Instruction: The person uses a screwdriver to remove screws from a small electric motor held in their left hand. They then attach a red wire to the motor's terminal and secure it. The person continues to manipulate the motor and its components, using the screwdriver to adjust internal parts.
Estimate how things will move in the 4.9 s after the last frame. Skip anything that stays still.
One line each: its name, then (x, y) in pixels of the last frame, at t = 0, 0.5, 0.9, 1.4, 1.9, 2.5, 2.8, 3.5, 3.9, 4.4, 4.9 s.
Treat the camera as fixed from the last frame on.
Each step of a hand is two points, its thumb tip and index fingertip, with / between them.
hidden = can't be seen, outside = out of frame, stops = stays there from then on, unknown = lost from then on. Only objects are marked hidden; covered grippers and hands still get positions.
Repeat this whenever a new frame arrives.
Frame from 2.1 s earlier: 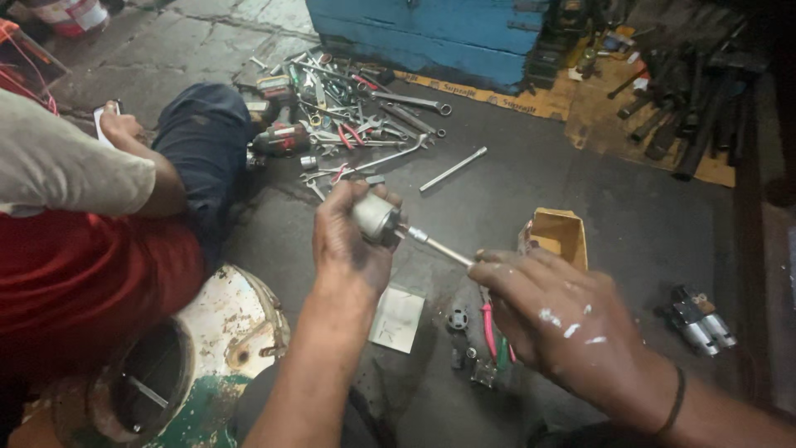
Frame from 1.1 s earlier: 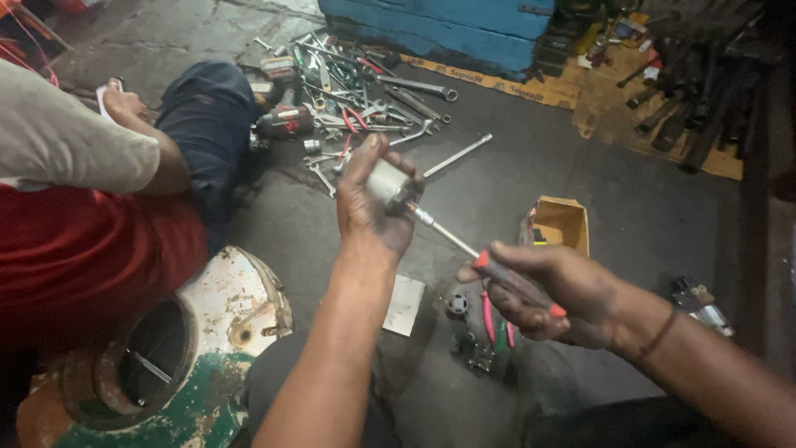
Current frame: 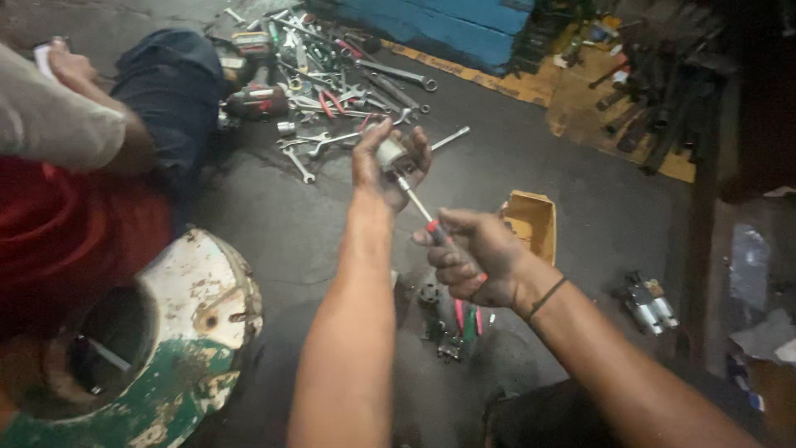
small silver electric motor: (392, 154) (391, 155) (412, 154) (424, 141) (419, 121) (407, 105) (400, 87) (407, 114) (406, 113) (407, 114) (407, 121)
red and black handled screwdriver: (437, 231) (431, 235) (448, 236) (470, 220) (469, 205) (450, 192) (449, 193) (455, 212) (454, 207) stops
left hand: (385, 121)/(392, 132) (388, 122)/(396, 131) (417, 127)/(421, 131) (429, 117)/(432, 123) (425, 99)/(424, 105) (418, 79)/(418, 85) (402, 60)/(404, 64) (410, 96)/(417, 89) (390, 80)/(413, 92) (387, 80)/(399, 83) (400, 87)/(400, 94)
right hand: (442, 212)/(421, 242) (439, 218)/(413, 240) (454, 215)/(443, 248) (473, 204)/(467, 240) (466, 186)/(458, 226) (447, 175)/(450, 219) (454, 170)/(433, 214) (464, 185)/(446, 230) (459, 200)/(435, 219) (473, 189)/(438, 205) (464, 201)/(442, 210)

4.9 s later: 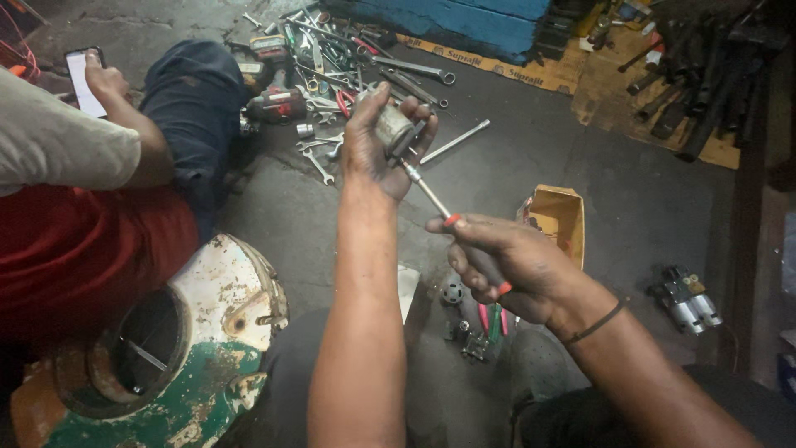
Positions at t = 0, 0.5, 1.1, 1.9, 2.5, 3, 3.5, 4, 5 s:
red and black handled screwdriver: (456, 227) (465, 224) (469, 213) (476, 227) (478, 220) (473, 218) (479, 224) (474, 224) (480, 210)
left hand: (382, 89)/(384, 96) (387, 88)/(393, 99) (391, 94)/(389, 105) (396, 103)/(396, 106) (400, 102)/(406, 104) (386, 79)/(394, 80) (396, 91)/(409, 90) (382, 94)/(394, 95) (404, 90)/(410, 92)
right hand: (461, 223)/(436, 231) (465, 228)/(450, 225) (480, 222)/(460, 200) (487, 202)/(466, 244) (483, 215)/(452, 235) (487, 204)/(450, 230) (491, 201)/(466, 236) (475, 196)/(490, 249) (470, 183)/(487, 241)

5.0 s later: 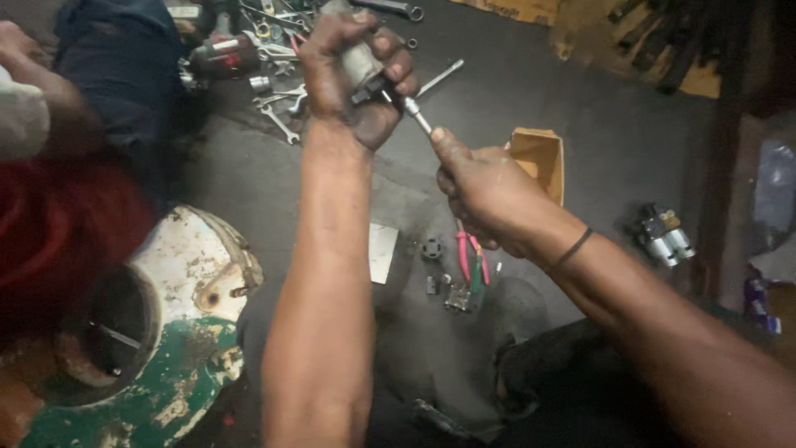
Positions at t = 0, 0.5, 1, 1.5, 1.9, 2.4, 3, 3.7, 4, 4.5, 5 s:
small silver electric motor: (359, 65) (357, 58) (325, 67) (330, 73) (337, 82) (349, 72) (337, 74) (330, 84) (333, 88) (297, 81) (291, 89)
red and black handled screwdriver: (449, 159) (438, 158) (417, 176) (424, 164) (421, 175) (437, 186) (439, 174) (425, 189) (434, 191) (475, 169) (436, 172)
left hand: (355, 22)/(362, 24) (354, 11)/(360, 20) (309, 16)/(317, 36) (307, 27)/(319, 40) (319, 37)/(326, 48) (343, 30)/(347, 37) (324, 26)/(325, 36) (315, 35)/(323, 45) (324, 43)/(329, 52) (258, 35)/(292, 27) (250, 41)/(279, 41)
right hand: (436, 129)/(458, 192) (430, 137)/(443, 196) (405, 192)/(424, 168) (418, 182)/(424, 154) (433, 203)/(421, 165) (449, 158)/(420, 211) (420, 183)/(437, 156) (420, 188)/(403, 165) (441, 186)/(412, 182) (475, 192)/(460, 138) (437, 195)/(424, 147)

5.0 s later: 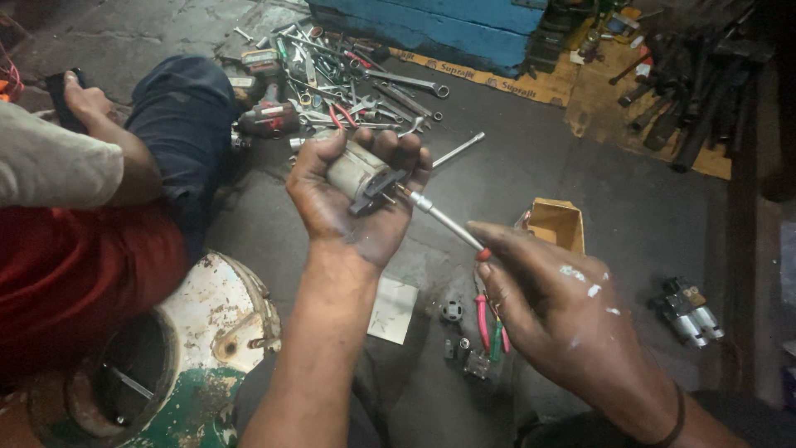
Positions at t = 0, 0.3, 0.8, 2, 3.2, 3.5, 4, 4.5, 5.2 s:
small silver electric motor: (361, 175) (360, 180) (368, 185) (385, 195) (388, 200) (389, 207) (364, 203) (368, 195) (360, 195)
red and black handled screwdriver: (484, 254) (479, 248) (469, 244) (503, 268) (503, 278) (496, 280) (481, 278) (480, 258) (511, 222)
left hand: (333, 137)/(357, 139) (336, 142)/(357, 144) (356, 148)/(363, 153) (377, 153)/(382, 160) (380, 162)/(387, 167) (385, 169)/(390, 173) (355, 162)/(361, 168) (351, 163)/(363, 167) (342, 163)/(350, 166)
right hand: (484, 275)/(474, 231) (481, 279)/(472, 232) (482, 279)/(464, 226) (499, 286)/(486, 239) (497, 292)/(487, 254) (489, 287)/(487, 260) (513, 292)/(473, 261) (488, 265)/(467, 249) (516, 245)/(509, 208)

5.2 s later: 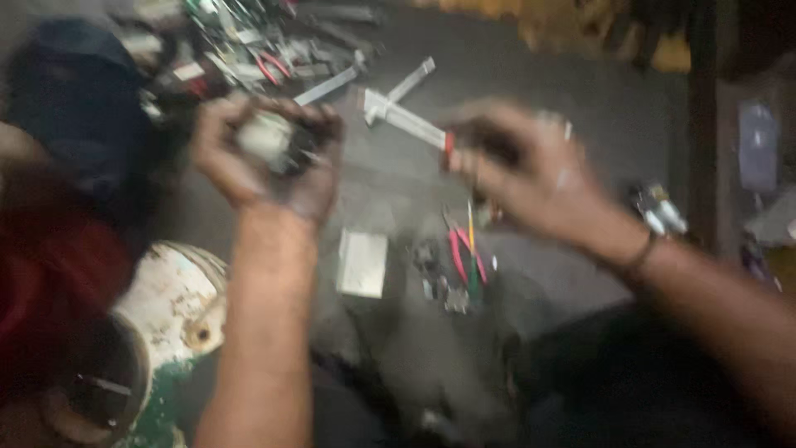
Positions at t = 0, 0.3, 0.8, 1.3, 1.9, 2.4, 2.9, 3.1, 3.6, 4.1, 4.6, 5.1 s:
small silver electric motor: (274, 139) (248, 173) (238, 200) (236, 206) (236, 207) (243, 205) (245, 203) (244, 204) (280, 175) (306, 164) (314, 183) (315, 172)
red and black handled screwdriver: (450, 142) (479, 202) (526, 284) (523, 277) (525, 272) (510, 269) (497, 271) (499, 270) (495, 271) (495, 270) (494, 271) (502, 274)
left hand: (242, 104)/(253, 107) (216, 133)/(238, 136) (187, 158)/(227, 169) (199, 158)/(225, 169) (200, 162)/(222, 172) (208, 161)/(230, 172) (205, 162)/(233, 174) (200, 166)/(236, 175) (213, 164)/(264, 134) (320, 204)/(313, 129) (275, 185)/(318, 128) (279, 164)/(327, 146)
right hand: (458, 166)/(447, 127) (464, 217)/(456, 206) (524, 299)/(526, 296) (507, 300)/(520, 296) (506, 293)/(512, 288) (481, 277)/(490, 277) (466, 287)/(460, 264) (477, 284)/(486, 269) (478, 296)/(469, 272) (484, 299)/(468, 288) (477, 294)/(466, 283) (476, 281)/(467, 266)

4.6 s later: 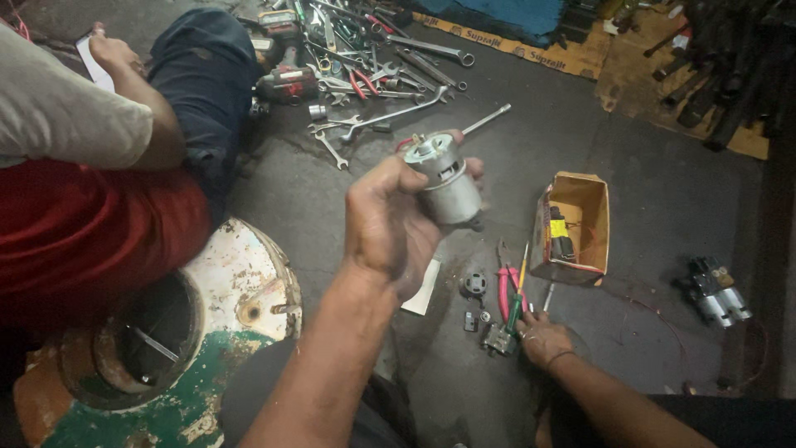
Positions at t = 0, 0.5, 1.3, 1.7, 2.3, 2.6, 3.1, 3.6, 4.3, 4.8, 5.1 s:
small silver electric motor: (444, 182) (447, 172) (499, 193) (548, 251) (560, 313) (553, 335) (518, 257) (498, 221) (525, 266) (530, 281) (530, 284)
red and black handled screwdriver: (544, 315) (553, 320) (577, 301) (641, 251) (624, 299) (648, 214) (711, 205) (684, 226) (652, 246) (657, 246) (651, 248)
red wire with black connector: hidden hidden (414, 146) (470, 190) (557, 237) (604, 217) (608, 177) (559, 198) (585, 250) (590, 250) (589, 257)
left hand: (417, 175)/(455, 135) (425, 157)/(459, 153) (529, 214)/(491, 127) (554, 290)/(558, 137) (563, 362)/(590, 289) (551, 382)/(576, 318) (524, 275)/(524, 224) (519, 239)/(502, 187) (520, 246)/(531, 211) (524, 256)/(546, 238) (525, 259)/(549, 242)
right hand: (522, 334)/(511, 321) (524, 320)/(517, 304) (605, 201)/(571, 219) (610, 214)/(593, 236) (582, 202)/(533, 231) (658, 150)/(629, 142) (705, 143)/(701, 115) (643, 203)/(631, 184) (614, 240)/(612, 211) (613, 244)/(610, 217) (602, 249)/(599, 224)

